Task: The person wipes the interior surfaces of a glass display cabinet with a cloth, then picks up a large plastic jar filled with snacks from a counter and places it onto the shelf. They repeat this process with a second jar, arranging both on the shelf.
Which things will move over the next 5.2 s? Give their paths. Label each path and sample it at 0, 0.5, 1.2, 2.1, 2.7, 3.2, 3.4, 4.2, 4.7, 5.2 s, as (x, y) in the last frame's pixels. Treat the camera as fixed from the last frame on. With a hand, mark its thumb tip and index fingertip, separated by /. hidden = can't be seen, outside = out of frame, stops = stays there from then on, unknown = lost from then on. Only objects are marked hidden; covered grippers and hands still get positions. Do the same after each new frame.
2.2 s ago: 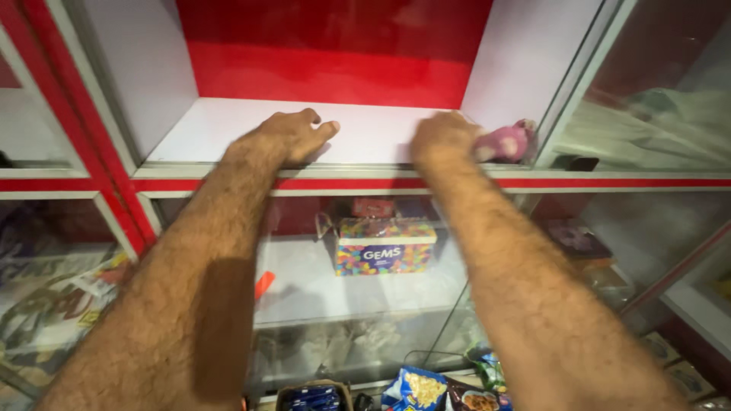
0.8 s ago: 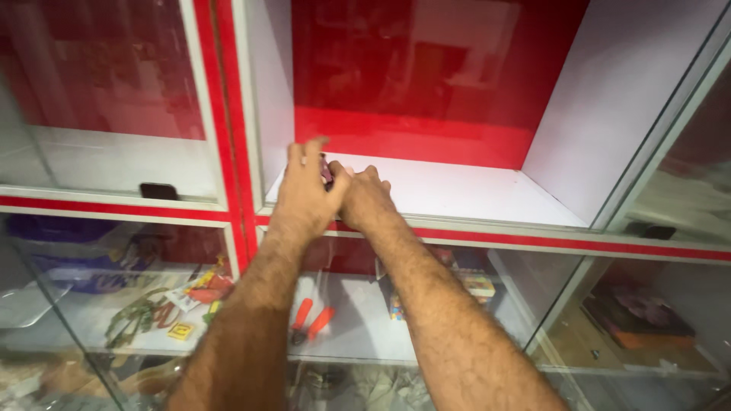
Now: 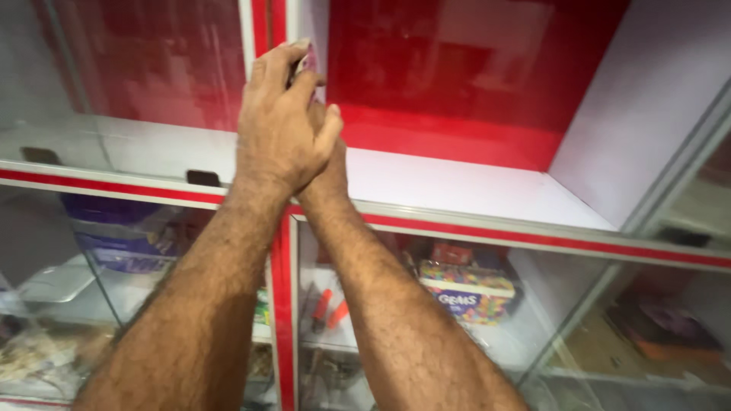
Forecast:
purple and cream patterned cloth: (305, 63) (362, 181) (511, 199) (535, 199) (524, 193) (509, 194) (509, 188) (524, 207) (554, 339) (545, 377)
left hand: (334, 110)/(317, 82) (382, 174)/(369, 171) (531, 213)/(526, 184) (545, 196)/(536, 166) (525, 207)/(536, 187) (520, 231)/(518, 195) (510, 232)/(516, 190) (513, 246)/(503, 211) (548, 263)/(523, 268) (560, 351)/(502, 329)
right hand: (277, 136)/(292, 111) (369, 192)/(373, 186) (537, 229)/(542, 223) (542, 201)/(546, 204) (531, 209)/(530, 204) (543, 214)/(533, 203) (542, 232)/(528, 209) (538, 250)/(522, 234) (602, 302)/(580, 272) (641, 330)/(631, 325)

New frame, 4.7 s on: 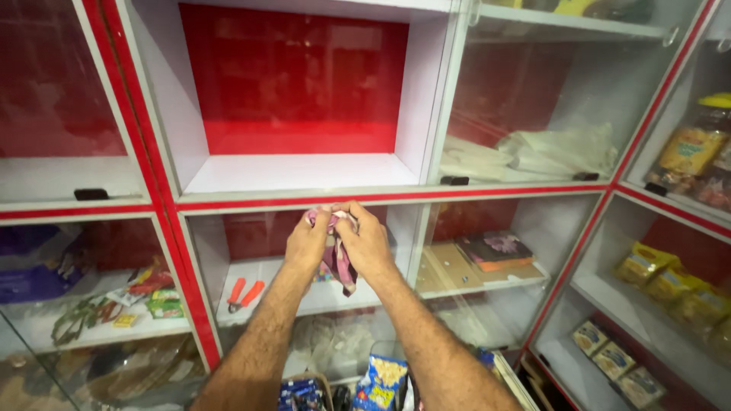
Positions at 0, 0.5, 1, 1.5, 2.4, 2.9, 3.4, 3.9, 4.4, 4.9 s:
purple and cream patterned cloth: (335, 245) (332, 260) (312, 267) (317, 267) (304, 288) (315, 328) (309, 353) outside outside outside
left hand: (324, 210)/(328, 218) (327, 246)/(311, 247) (293, 250)/(278, 238) (293, 249)/(284, 239) (290, 276)/(272, 275) (300, 309)/(300, 316) (301, 353)/(294, 339) outside outside outside
right hand: (341, 221)/(337, 211) (364, 231)/(368, 232) (314, 276)/(322, 261) (314, 268)/(306, 253) (317, 279)/(324, 278) (325, 332)/(323, 313) (322, 352)/(320, 339) outside outside outside

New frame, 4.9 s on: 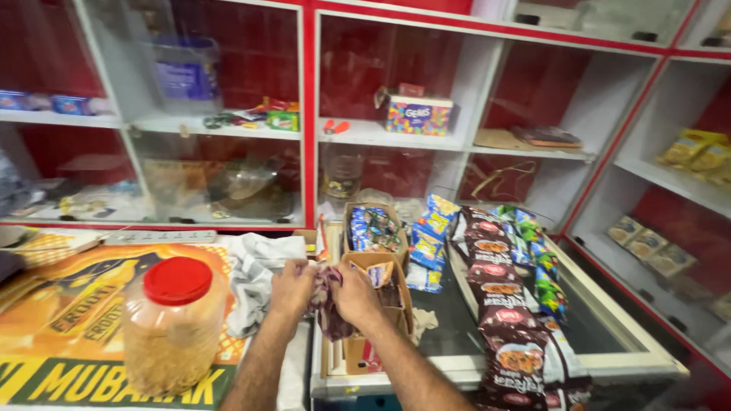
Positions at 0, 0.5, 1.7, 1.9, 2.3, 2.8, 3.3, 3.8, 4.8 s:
purple and cream patterned cloth: (326, 300) (287, 380) (287, 380) (282, 380) (281, 376) (207, 285) (173, 313) (65, 339) outside
large clear plastic snack jar with red lid: (175, 328) (175, 328) (175, 328) (175, 328) (175, 328) (158, 349) (156, 353) (94, 372) (7, 389)
left hand: (312, 270)/(304, 265) (280, 323)/(267, 305) (192, 386)/(191, 363) (222, 379)/(223, 369) (232, 383)/(238, 364) (173, 311)/(160, 281) (122, 337)/(94, 311) (57, 371)/(3, 333) outside
right hand: (332, 282)/(332, 271) (291, 336)/(298, 305) (194, 391)/(212, 361) (222, 402)/(233, 374) (263, 387)/(265, 392) (180, 289)/(184, 274) (127, 326)/(118, 309) (8, 350)/outside outside

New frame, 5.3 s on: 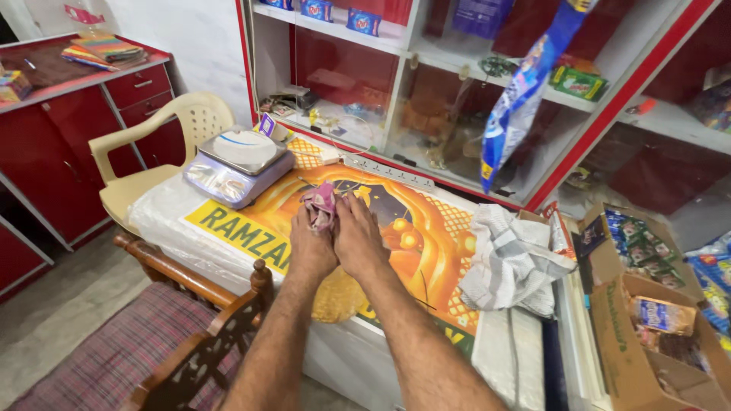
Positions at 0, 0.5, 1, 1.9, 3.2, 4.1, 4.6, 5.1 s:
purple and cream patterned cloth: (322, 207) (320, 204) (323, 209) (392, 264) (347, 242) (385, 265) (383, 218) (411, 230)
large clear plastic snack jar with red lid: (336, 265) (334, 264) (335, 263) (371, 289) (330, 264) (352, 257) (362, 261) (358, 257)
left hand: (339, 228)/(330, 205) (339, 232)/(327, 208) (340, 231)/(325, 216) (384, 269)/(373, 244) (339, 247)/(311, 212) (358, 236)/(331, 204) (377, 237)/(346, 204) (391, 235)/(351, 202)
right hand: (338, 221)/(338, 198) (332, 222)/(331, 208) (332, 224)/(329, 207) (393, 283)/(386, 257) (353, 201)/(347, 200) (394, 232)/(391, 217) (382, 219)/(373, 206) (394, 248)/(410, 229)

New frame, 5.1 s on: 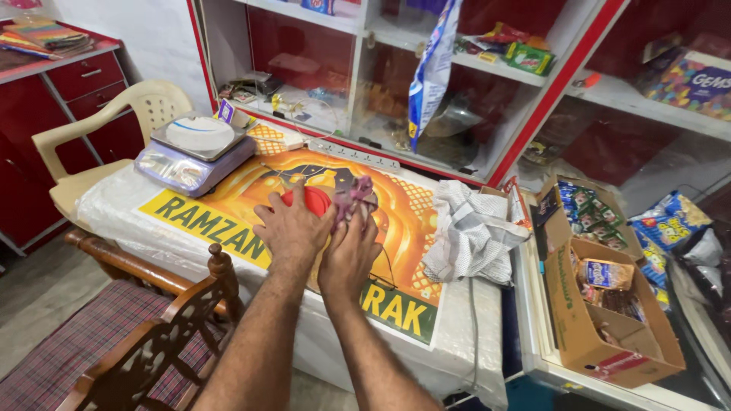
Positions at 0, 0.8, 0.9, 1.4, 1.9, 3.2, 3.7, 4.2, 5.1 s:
purple and cream patterned cloth: (354, 202) (392, 214) (409, 210) (507, 228) (509, 248) (522, 235) (513, 265) (530, 233) (427, 244)
large clear plastic snack jar with red lid: (315, 237) (360, 269) (379, 276) (480, 302) (494, 318) (494, 262) (497, 258) (493, 254) (498, 255)
left hand: (339, 210)/(298, 180) (400, 265)/(353, 201) (425, 254)/(364, 193) (526, 268)/(458, 223) (513, 327)/(520, 259) (533, 248)/(466, 211) (536, 236)/(469, 199) (526, 229)/(472, 203) (530, 235)/(478, 205)
right hand: (341, 223)/(357, 203) (401, 237)/(408, 218) (422, 236)/(428, 219) (531, 258)/(538, 237) (540, 269)/(544, 255) (536, 249)/(557, 242) (518, 269)/(534, 261) (532, 247)/(546, 235) (453, 258)/(447, 257)

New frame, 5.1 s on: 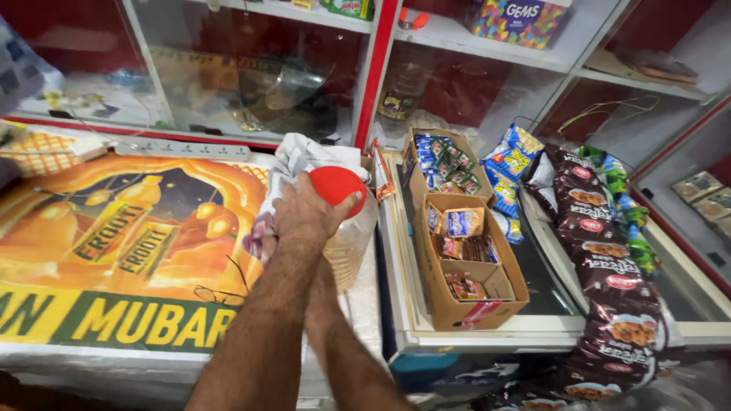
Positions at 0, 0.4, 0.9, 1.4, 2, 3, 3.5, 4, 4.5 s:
purple and cream patterned cloth: (260, 237) (322, 308) (355, 319) stops
large clear plastic snack jar with red lid: (335, 231) (337, 232) (331, 234) (341, 203) (547, 115) hidden hidden hidden hidden
left hand: (361, 199)/(301, 176) (359, 201)/(298, 174) (339, 207)/(276, 193) (308, 175)/(274, 165) (497, 150)/(395, 76) unknown
right hand: (266, 253)/(269, 252) (332, 311)/(336, 305) (320, 276)/(361, 233) (331, 245)/(407, 191) (542, 195)/(719, 112) unknown

